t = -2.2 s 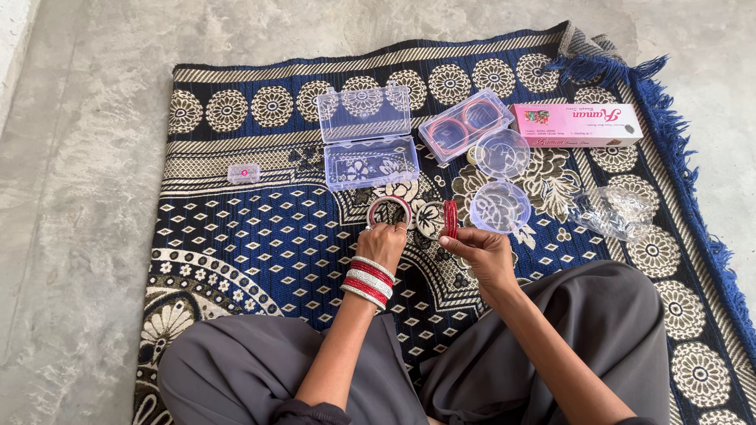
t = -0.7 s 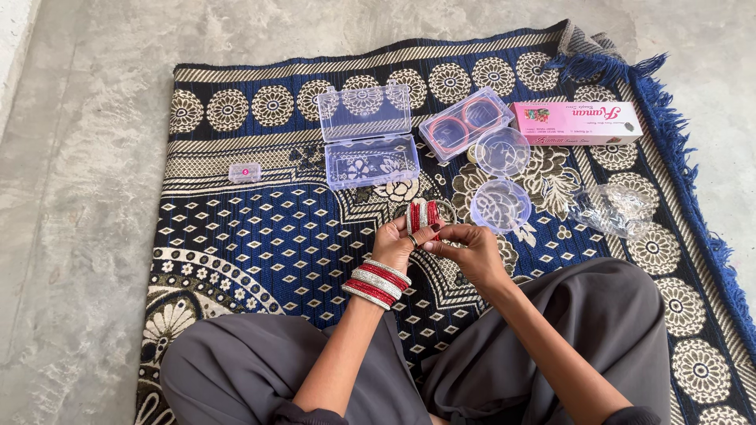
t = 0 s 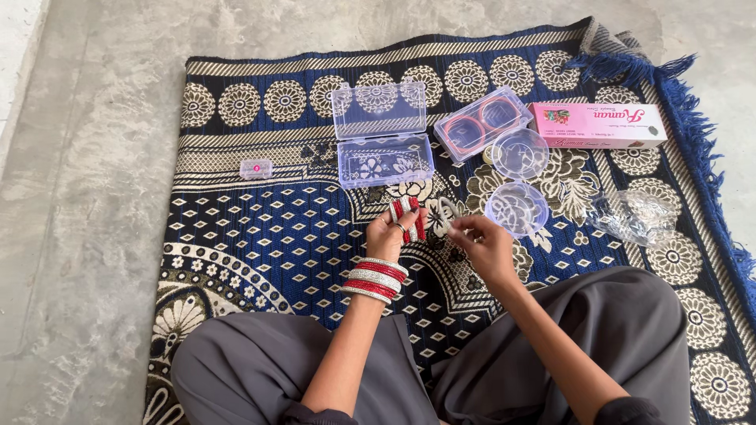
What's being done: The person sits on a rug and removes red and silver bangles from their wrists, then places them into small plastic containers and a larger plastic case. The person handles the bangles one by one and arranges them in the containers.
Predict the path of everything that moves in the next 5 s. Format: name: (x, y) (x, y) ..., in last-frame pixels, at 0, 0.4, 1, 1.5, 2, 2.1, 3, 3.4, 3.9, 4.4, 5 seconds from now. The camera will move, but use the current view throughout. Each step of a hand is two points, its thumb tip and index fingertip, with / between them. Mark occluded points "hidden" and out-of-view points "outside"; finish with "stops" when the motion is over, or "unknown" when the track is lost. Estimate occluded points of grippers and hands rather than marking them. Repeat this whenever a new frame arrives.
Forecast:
red bangle set with silver edge: (419, 223) (426, 216) (436, 218) (459, 214) (453, 216) (453, 216) (445, 222) (465, 217) (457, 178) (462, 173) (457, 154)
red bangle bunch: (404, 213) (411, 215) (420, 219) (422, 225) (414, 224) (415, 224) hidden hidden hidden hidden hidden
left hand: (413, 213)/(418, 208) (422, 219)/(422, 210) (435, 231)/(435, 219) (422, 226)/(427, 213) (417, 230)/(402, 220) (417, 230)/(394, 213) (457, 253)/(457, 194) (471, 258)/(470, 183) (424, 161)/(453, 163) (445, 159)/(472, 157) (440, 150)/(462, 150)
right hand: (450, 234)/(451, 229) (436, 233)/(435, 229) (436, 246)/(435, 240) (459, 229)/(456, 230) (450, 232)/(448, 234) (451, 232)/(449, 234) (452, 233)/(445, 238) (464, 208)/(450, 201) (453, 167)/(445, 134) (440, 153)/(467, 109) (431, 147)/(435, 112)

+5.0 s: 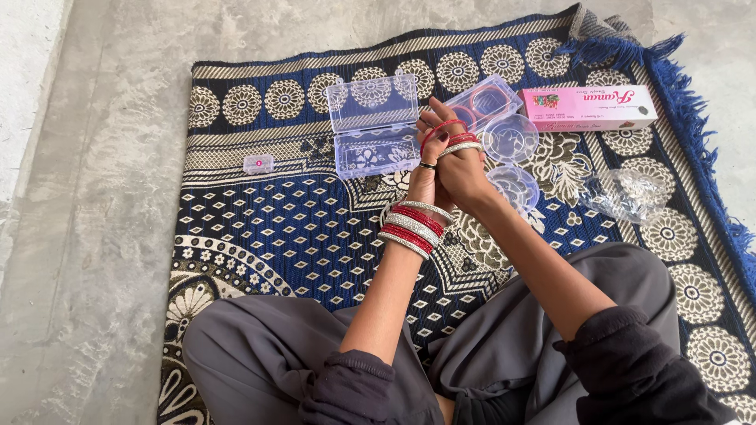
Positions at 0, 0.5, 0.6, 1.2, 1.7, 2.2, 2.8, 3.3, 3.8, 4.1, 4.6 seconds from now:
red bangle set with silver edge: (456, 142) (452, 156) (451, 160) (451, 167) (470, 184) (478, 198) hidden hidden hidden hidden hidden
left hand: (438, 137)/(461, 137) (428, 143)/(455, 143) (430, 148)/(454, 147) (431, 158)/(454, 162) (451, 179)/(462, 188) (460, 192)/(473, 196) (389, 185)/(390, 182) (388, 201)/(385, 194) (409, 212)/(400, 195) (419, 216)/(401, 181) (422, 221)/(406, 183)
right hand: (430, 136)/(433, 101) (429, 148)/(434, 104) (430, 153)/(436, 108) (414, 154)/(430, 115) (420, 140)/(440, 102) (431, 131)/(446, 103) (441, 162)/(440, 154) (417, 223)/(423, 213) (423, 211)/(425, 205) (423, 209)/(422, 207) (437, 198)/(431, 200)

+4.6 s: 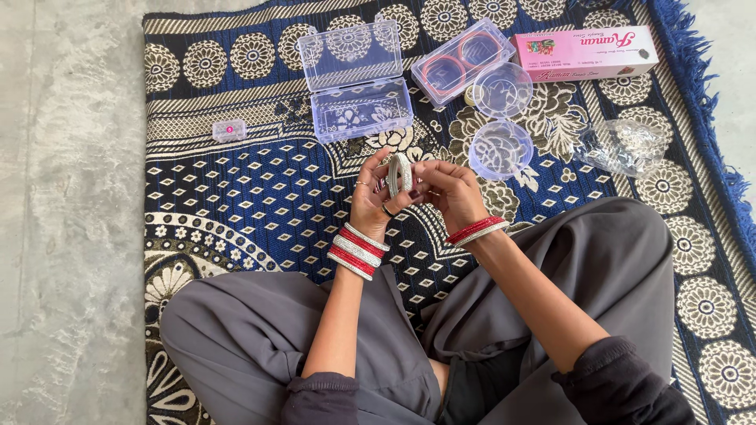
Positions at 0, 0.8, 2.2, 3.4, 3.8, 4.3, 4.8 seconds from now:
wide silver bangle bunch: (399, 174) (426, 175) (437, 186) (464, 199) (464, 197) hidden hidden
left hand: (407, 195)/(388, 152) (412, 195)/(405, 163) (417, 188)/(436, 178) (439, 198)/(458, 197) (443, 200)/(456, 187) (368, 174)/(362, 165) (358, 174)/(354, 168)
right hand: (422, 168)/(416, 170) (413, 170)/(399, 153) (398, 176)/(431, 116) (409, 155)/(440, 105) (418, 146)/(441, 107) (420, 166)/(420, 155) (408, 204)/(405, 197)

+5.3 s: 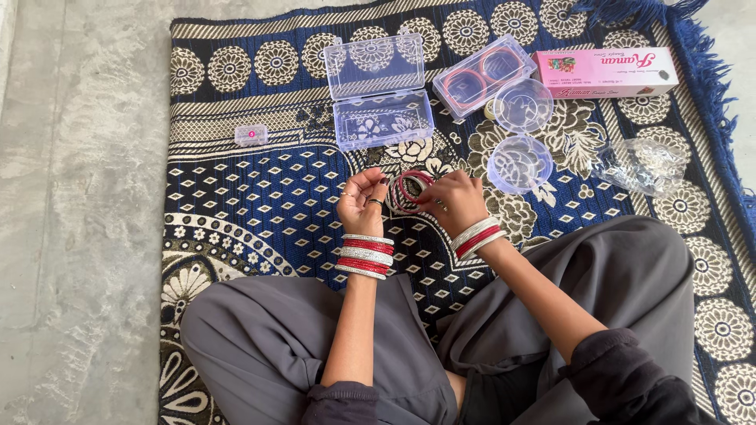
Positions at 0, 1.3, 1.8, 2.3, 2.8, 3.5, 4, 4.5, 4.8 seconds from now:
red bangle bunch: (413, 189) (415, 182) (410, 194) (443, 186) (444, 165) (459, 172) stops
left hand: (385, 182)/(378, 174) (401, 188)/(387, 162) (436, 214)/(416, 161) (442, 211)/(428, 157) (412, 159)/(456, 148) (423, 165)/(468, 158) (425, 167)/(468, 158) stops
right hand: (424, 208)/(424, 200) (422, 200)/(426, 193) (426, 189)/(421, 192) (431, 179)/(412, 166) (418, 162)/(434, 99) (422, 141)/(439, 99) (415, 141)/(437, 101) (413, 135)/(427, 111) (413, 137)/(425, 115)

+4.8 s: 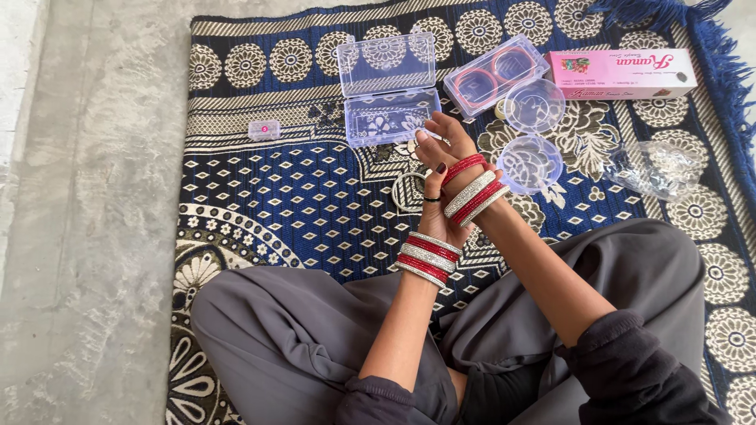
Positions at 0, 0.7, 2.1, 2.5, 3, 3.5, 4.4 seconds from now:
thin silver bangles: (410, 192) (410, 192) (410, 192) (406, 188) (416, 155) (455, 155) (476, 168)
left hand: (436, 168)/(476, 162) (449, 178)/(489, 167) (378, 182)/(373, 181) (382, 174)/(376, 169) (435, 181)/(415, 127) (433, 161)/(449, 149) (453, 167)/(487, 156)
right hand: (422, 136)/(436, 116) (430, 133)/(442, 106) (424, 195)/(415, 181) (420, 204)/(419, 200) (433, 155)/(425, 158) (435, 156)/(449, 85) (433, 126)/(441, 101)

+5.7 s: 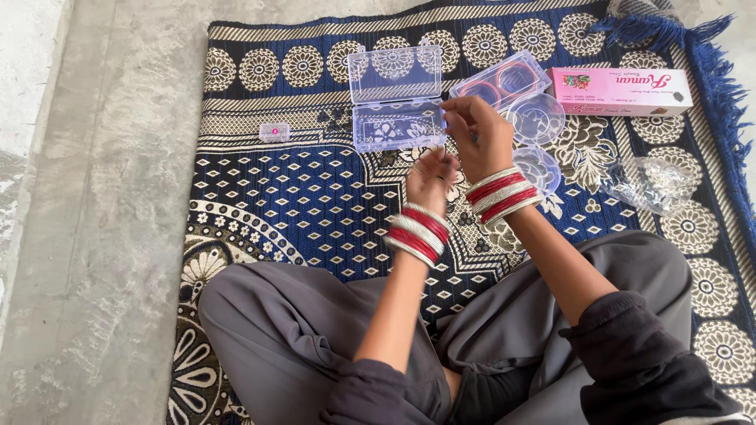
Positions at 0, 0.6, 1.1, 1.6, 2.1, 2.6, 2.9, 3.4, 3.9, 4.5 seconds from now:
left hand: (446, 152)/(451, 143) (406, 90)/(400, 68) (419, 100)/(417, 85) (394, 118)/(399, 98) (434, 112)/(433, 102) (420, 131)/(423, 107) (423, 127)/(425, 112) (440, 140)/(450, 140) (455, 189)/(456, 182) (454, 202)/(457, 197)
right hand: (450, 114)/(446, 107) (447, 93)/(449, 76) (477, 89)/(459, 78) (507, 91)/(473, 81) (455, 114)/(456, 101) (443, 124)/(437, 114) (445, 143)/(443, 121) (427, 223)/(414, 143) (430, 253)/(396, 186) (432, 255)/(399, 192)

